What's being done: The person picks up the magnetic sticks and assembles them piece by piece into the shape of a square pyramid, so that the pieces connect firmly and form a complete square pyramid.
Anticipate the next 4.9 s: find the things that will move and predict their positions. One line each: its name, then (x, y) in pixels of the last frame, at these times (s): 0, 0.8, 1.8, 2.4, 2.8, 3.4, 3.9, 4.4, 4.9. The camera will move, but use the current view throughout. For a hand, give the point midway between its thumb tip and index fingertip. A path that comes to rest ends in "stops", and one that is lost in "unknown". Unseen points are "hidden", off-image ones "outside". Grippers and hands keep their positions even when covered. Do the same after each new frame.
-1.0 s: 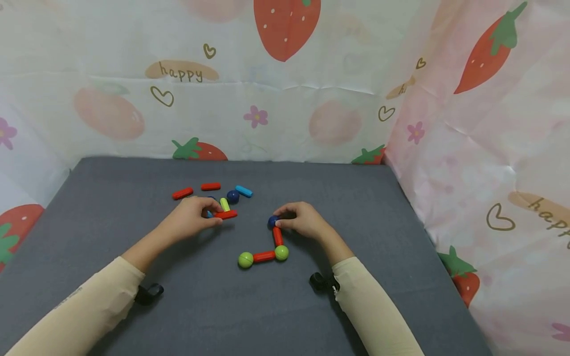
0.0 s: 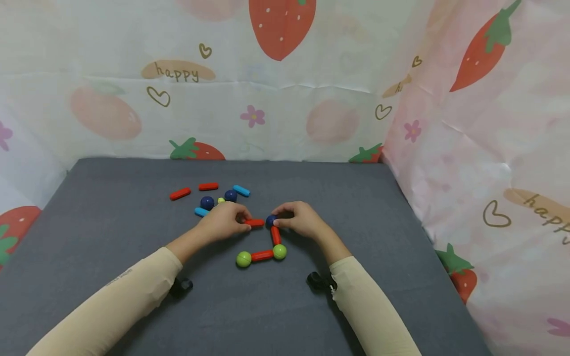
dark blue magnetic ball: (208, 203) (208, 203) (208, 203) (208, 203) (209, 202) (208, 202) (209, 200) (217, 202) (227, 214)
left hand: (251, 222) (254, 223) (223, 207) (210, 195) (213, 199) (212, 199) (213, 196) (222, 200) (231, 212)

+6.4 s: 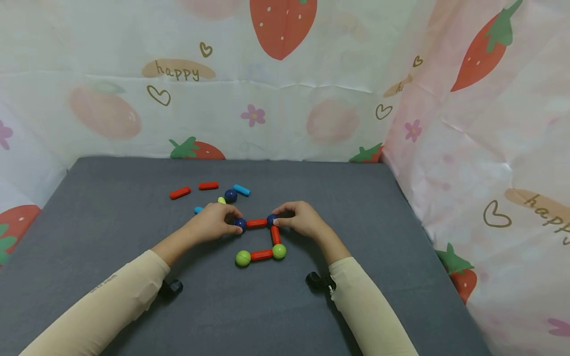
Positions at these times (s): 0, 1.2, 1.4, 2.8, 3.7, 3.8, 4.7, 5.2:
red magnetic stick: (180, 193) (180, 193) (180, 193) (183, 190) (201, 199) (207, 207) (229, 234) (238, 240)
left hand: (242, 221) (200, 192) (194, 188) (191, 190) (205, 198) (210, 205) (230, 226) (239, 232)

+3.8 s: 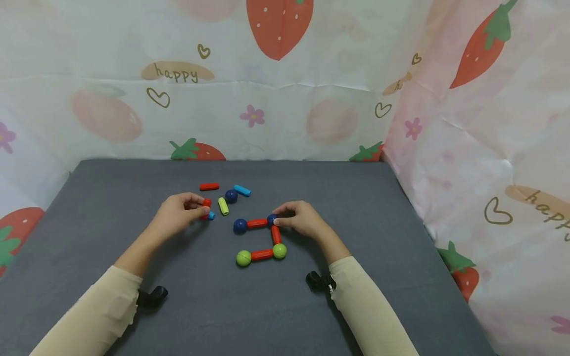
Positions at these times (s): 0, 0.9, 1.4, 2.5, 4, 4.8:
red magnetic stick: (207, 208) (229, 234) (238, 240) stops
left hand: (210, 205) (230, 226) (239, 232) stops

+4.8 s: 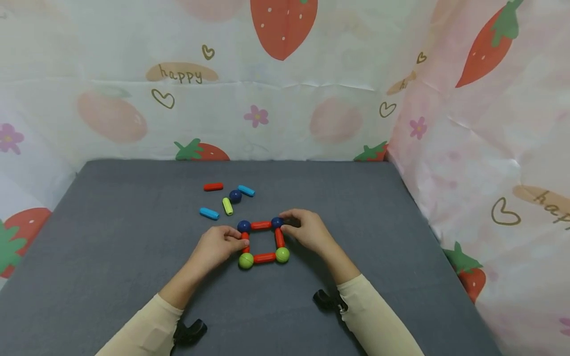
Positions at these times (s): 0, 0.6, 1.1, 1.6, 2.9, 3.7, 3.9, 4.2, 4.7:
light blue magnetic stick: (209, 213) (209, 213) (209, 213) (209, 213) (210, 210) (224, 213) (229, 220) (236, 230) (245, 245)
left hand: (245, 236) (244, 237) (226, 221) (215, 205) (215, 210) (226, 216) (231, 223) (238, 231) (246, 245)

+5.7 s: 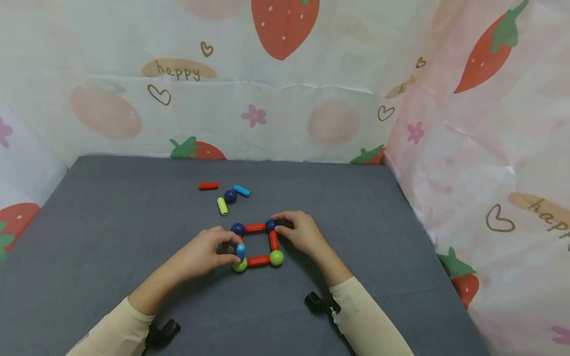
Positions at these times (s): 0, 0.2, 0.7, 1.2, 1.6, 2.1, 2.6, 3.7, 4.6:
red magnetic stick: (256, 228) (256, 228) (256, 228) (249, 233) (243, 234) stops
dark blue magnetic ball: (238, 229) (238, 229) (238, 229) (231, 236) (226, 238) (226, 239) (225, 240) (236, 252) (237, 254)
red magnetic stick: (240, 240) (240, 240) (240, 240) (232, 250) (229, 254) (229, 255) (232, 256) (254, 255) (256, 254)
light blue magnetic stick: (240, 251) (241, 251) (240, 254) (235, 260) (235, 263) (235, 264) (243, 260) (272, 247) (274, 245)
left hand: (242, 251) (242, 252) (235, 243) (227, 230) (229, 234) (229, 235) (228, 236) (234, 246) (225, 219)
right hand: (271, 220) (271, 220) (270, 221) (265, 223) (260, 223) (274, 249) (271, 245) (271, 219) (271, 218)

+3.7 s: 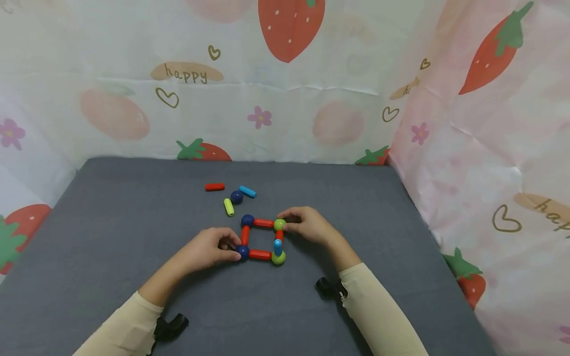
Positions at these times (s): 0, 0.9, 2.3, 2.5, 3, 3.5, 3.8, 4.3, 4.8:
yellow-green magnetic stick: (229, 207) (229, 207) (230, 214) (231, 215) (232, 217) (229, 211) (230, 211) (235, 216) (241, 229)
left hand: (240, 246) (231, 220) (230, 210) (230, 214) (236, 217) (232, 212) (232, 212) (236, 217) (243, 228)

